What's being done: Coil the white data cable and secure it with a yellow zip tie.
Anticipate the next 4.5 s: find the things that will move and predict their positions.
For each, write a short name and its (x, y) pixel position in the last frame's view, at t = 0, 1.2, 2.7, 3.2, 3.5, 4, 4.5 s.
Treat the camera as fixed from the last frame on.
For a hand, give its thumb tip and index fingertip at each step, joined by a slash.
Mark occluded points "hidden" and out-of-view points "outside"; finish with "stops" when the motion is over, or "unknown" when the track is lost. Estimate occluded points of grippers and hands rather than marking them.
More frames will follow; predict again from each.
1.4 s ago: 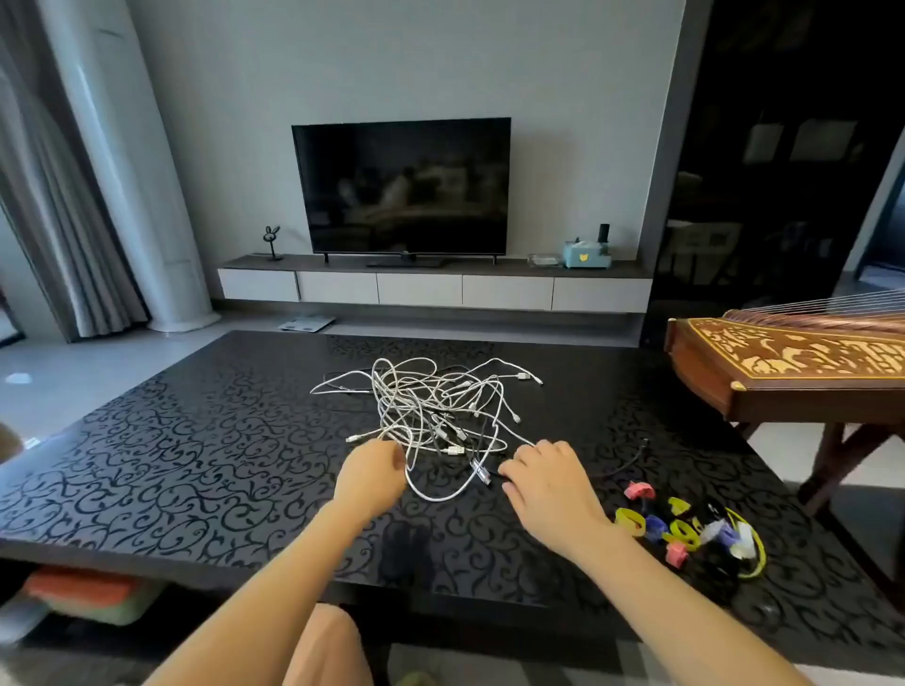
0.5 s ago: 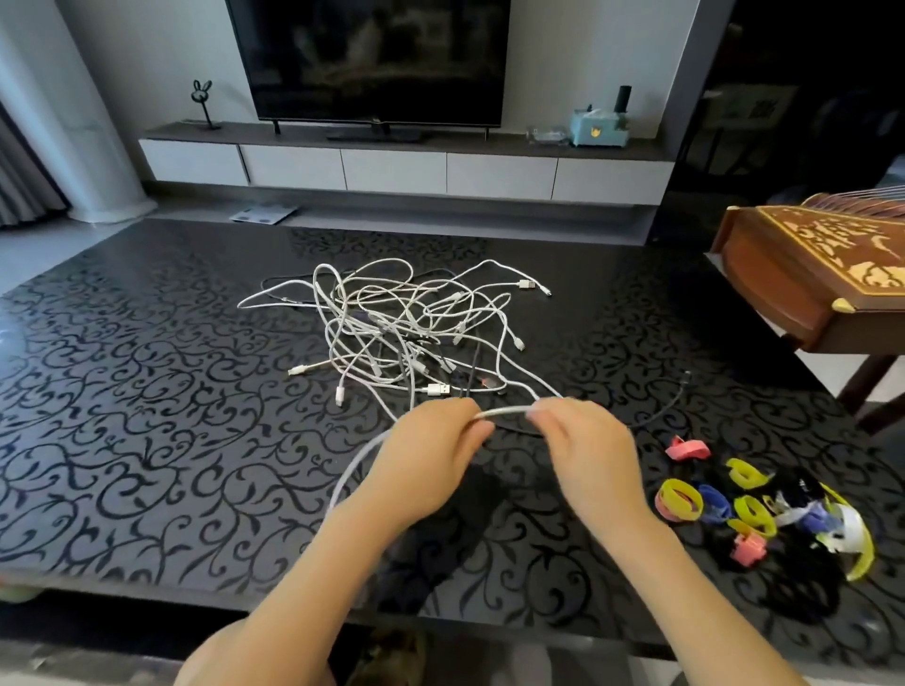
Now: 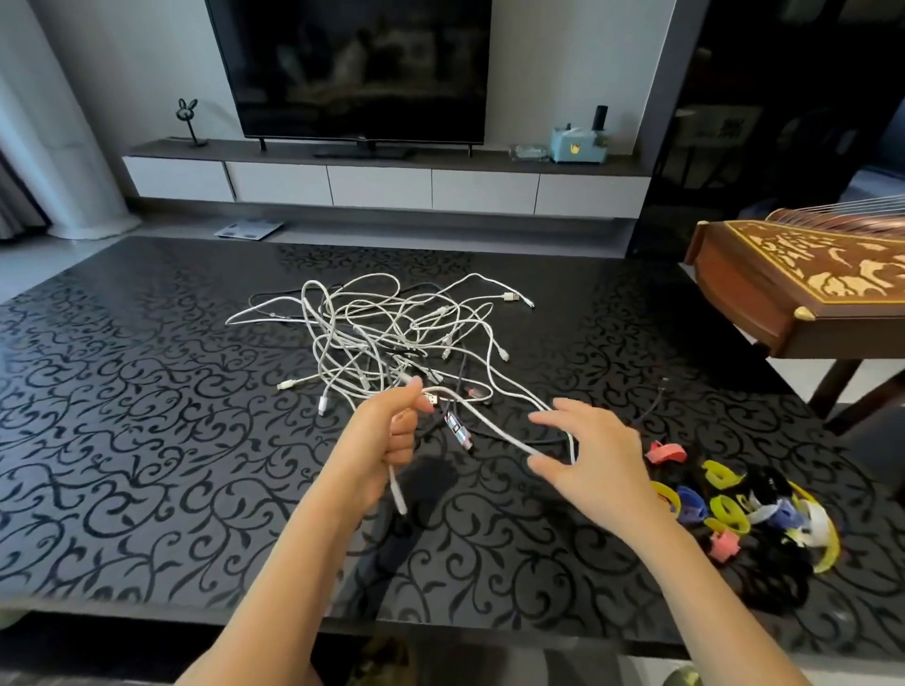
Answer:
white data cable: (467, 406) (496, 460) (389, 409) (446, 453) (487, 483) (489, 462) (434, 424)
left hand: (421, 380)/(430, 407) (489, 414)/(503, 448) (358, 346)/(359, 362) (492, 397)/(490, 435) (522, 452)/(524, 480) (515, 432)/(522, 469) (418, 359)/(431, 388)
right hand: (528, 453)/(523, 413) (495, 418)/(490, 444) (449, 331)/(433, 368) (500, 420)/(507, 440) (509, 397)/(504, 417) (488, 393)/(482, 408) (492, 428)/(451, 454)

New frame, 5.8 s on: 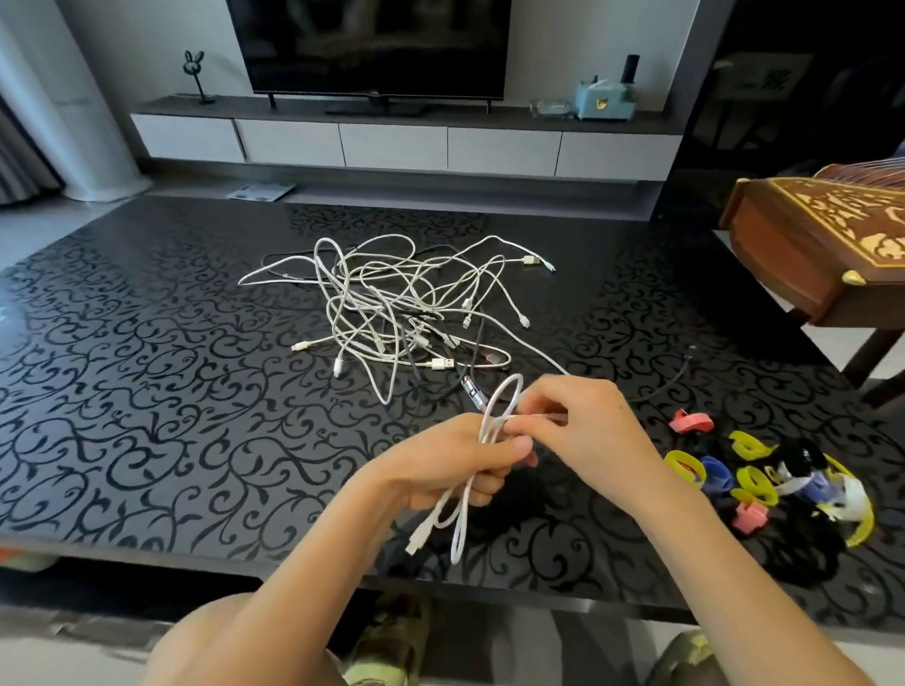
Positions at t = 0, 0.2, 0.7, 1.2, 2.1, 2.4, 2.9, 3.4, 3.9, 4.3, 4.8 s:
white data cable: (477, 455) (472, 458) (433, 506) (473, 505) (519, 490) (546, 475) (618, 464) (634, 431) (544, 466) (529, 459) (530, 475)
yellow cable tie: (686, 467) (686, 467) (686, 467) (686, 467) (686, 467) (679, 458) (690, 423) (710, 369) (609, 420) (621, 427) (579, 436)
left hand: (533, 441)/(533, 463) (521, 437)/(525, 471) (507, 490)/(492, 508) (524, 431)/(517, 511) (549, 408)/(557, 445) (582, 383)/(572, 422) (666, 421)/(647, 423) (686, 382)/(690, 382) (580, 422)/(602, 437) (581, 426)/(573, 411) (547, 376)/(544, 405)
right hand: (501, 417)/(514, 414) (527, 424)/(507, 393) (506, 506)/(473, 450) (541, 494)/(539, 496) (684, 419)/(675, 418) (665, 460)/(692, 483) (683, 416)/(691, 433) (724, 389)/(724, 389) (629, 368)/(616, 352) (591, 402)/(601, 386) (534, 410)/(564, 398)

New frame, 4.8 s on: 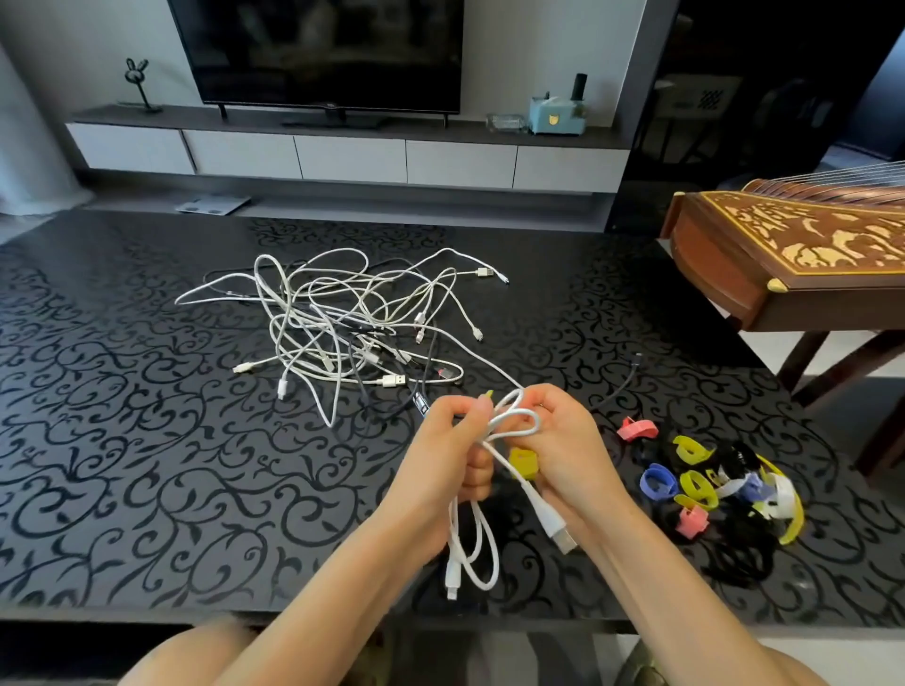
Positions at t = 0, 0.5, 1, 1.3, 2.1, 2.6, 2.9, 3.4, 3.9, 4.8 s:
white data cable: (474, 495) (425, 448) (460, 426) (481, 448) (484, 456) (536, 487) (544, 487) (515, 488) (559, 469) (503, 413)
yellow cable tie: (520, 453) (446, 433) (492, 422) (524, 434) (534, 456) (524, 473) (533, 473) (528, 470) (551, 440) (531, 408)
left hand: (489, 392)/(486, 421) (412, 379)/(409, 402) (449, 386)/(451, 415) (504, 418)/(498, 444) (514, 429)/(528, 438) (520, 437)/(536, 454) (525, 439)/(536, 463) (524, 438)/(540, 445) (536, 460)/(513, 489) (487, 424)/(491, 431)
right hand: (477, 427)/(506, 413) (467, 460)/(440, 455) (505, 415)/(483, 422) (535, 408)/(525, 401) (526, 428)/(513, 399) (525, 437)/(519, 431) (528, 430)/(524, 422) (528, 438)/(522, 439) (575, 380)/(566, 396) (529, 395)/(538, 447)

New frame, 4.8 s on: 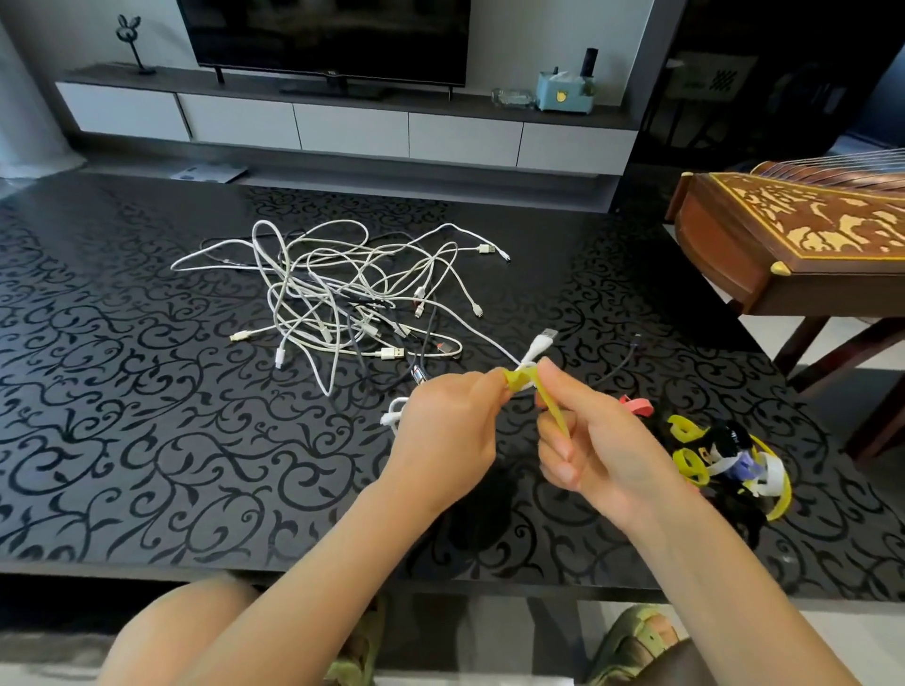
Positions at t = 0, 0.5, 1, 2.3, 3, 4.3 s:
white data cable: (502, 385) (519, 403) (505, 436) (499, 399) (512, 384) (475, 443)
yellow cable tie: (532, 379) (523, 408) (528, 395) (520, 387) (509, 400) (523, 415)
left hand: (487, 395)/(490, 403) (492, 427)/(509, 423) (535, 425)/(541, 454) (530, 393)/(513, 392) (500, 383)/(496, 398) (512, 409)/(526, 427)
right hand: (530, 366)/(537, 417) (523, 404)/(519, 443) (531, 394)/(525, 416) (534, 407)/(508, 405) (522, 404)/(500, 421) (541, 431)/(528, 430)

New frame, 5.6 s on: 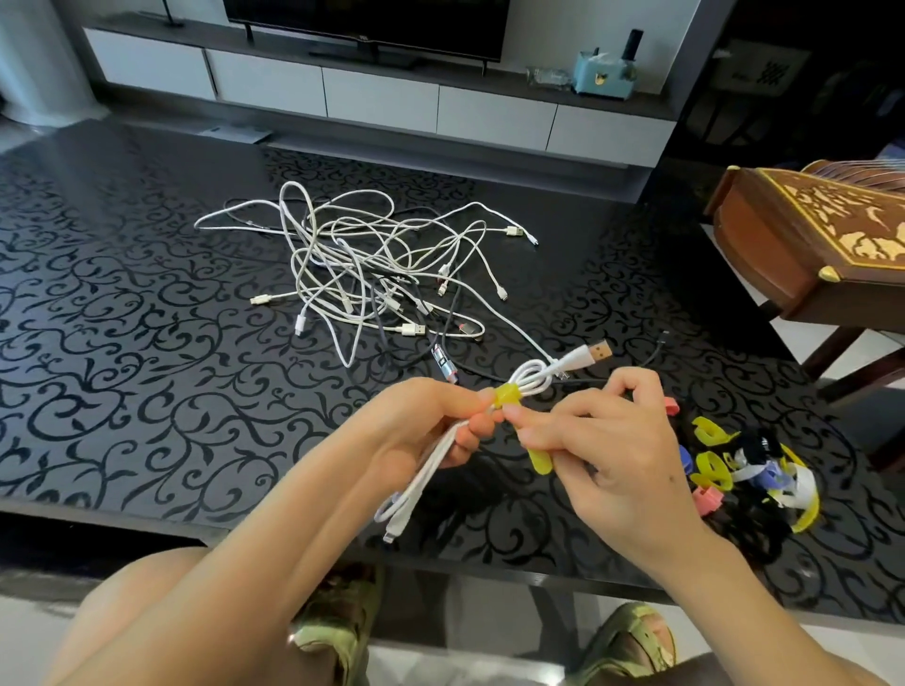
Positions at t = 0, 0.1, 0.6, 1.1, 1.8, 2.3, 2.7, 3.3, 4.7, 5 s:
white data cable: (460, 431) (456, 429) (490, 376) (506, 472) (448, 474) (449, 458) (525, 348) (505, 367) (491, 350) (505, 356)
yellow cable tie: (509, 399) (508, 395) (516, 371) (530, 461) (496, 455) (500, 444) (561, 396) (525, 404) (511, 409) (532, 400)
yellow cable tie: (713, 472) (713, 472) (713, 472) (713, 472) (713, 472) (713, 472) (713, 472) hidden (580, 430) hidden
left hand: (491, 403)/(503, 412) (493, 397)/(503, 407) (524, 367)/(519, 386) (533, 467)/(523, 475) (483, 446)/(499, 471) (494, 443)/(482, 464) (331, 257)/(352, 255) (518, 339)/(537, 367) (514, 336)/(525, 350) (539, 383)/(529, 355)
right hand: (533, 417)/(526, 441) (533, 417)/(524, 440) (549, 391)/(513, 439) (513, 413)/(509, 450) (506, 446)/(490, 426) (489, 436)/(493, 434) (560, 389)/(552, 437) (642, 378)/(654, 427) (527, 402)/(538, 391) (538, 379)/(529, 398)

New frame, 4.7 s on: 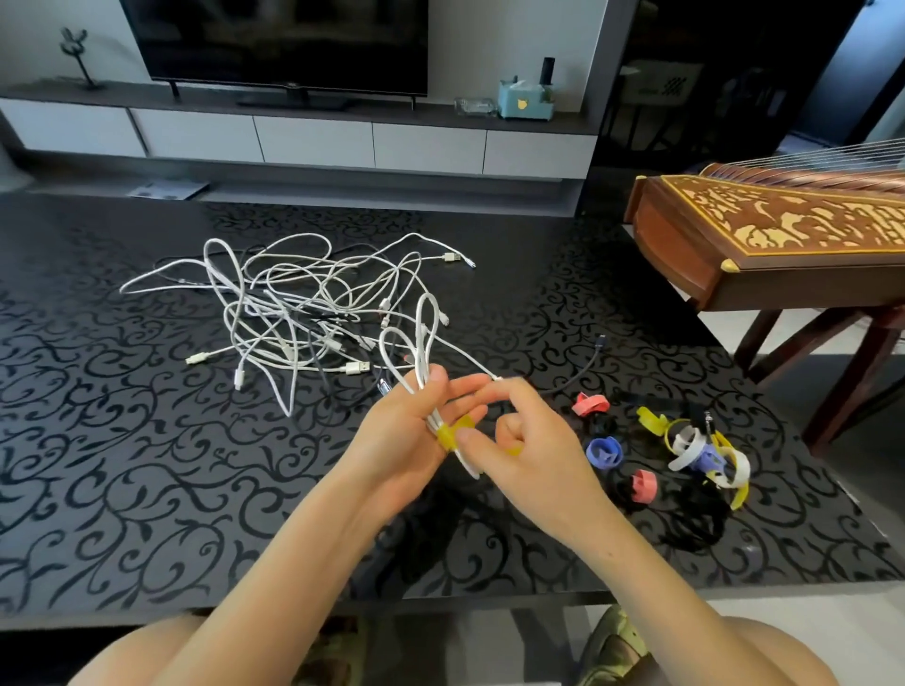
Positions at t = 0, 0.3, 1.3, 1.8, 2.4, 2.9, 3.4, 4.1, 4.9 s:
white data cable: (423, 382) (435, 387) (411, 397) (402, 418) (415, 438) (429, 444) (434, 438) (450, 433) (463, 497)
yellow cable tie: (448, 437) (465, 426) (453, 447) (404, 467) (408, 486) (402, 497) hidden hidden hidden
yellow cable tie: (509, 450) hidden hidden (495, 459) (472, 410) (490, 378) (445, 418) (439, 420) (466, 469)
left hand: (444, 365)/(454, 378) (466, 410)/(455, 383) (450, 398)/(430, 416) (418, 401)/(424, 407) (455, 422)/(450, 422) (424, 388)/(463, 432) (426, 394)/(451, 429) (444, 400)/(447, 421) (466, 471)/(445, 491)
right hand: (458, 429)/(468, 416) (471, 404)/(464, 423) (452, 437)/(474, 467) (488, 395)/(476, 391) (482, 408)/(471, 389) (509, 371)/(505, 414) (449, 423)/(451, 433) (468, 450)/(463, 459) (489, 432)/(488, 428)

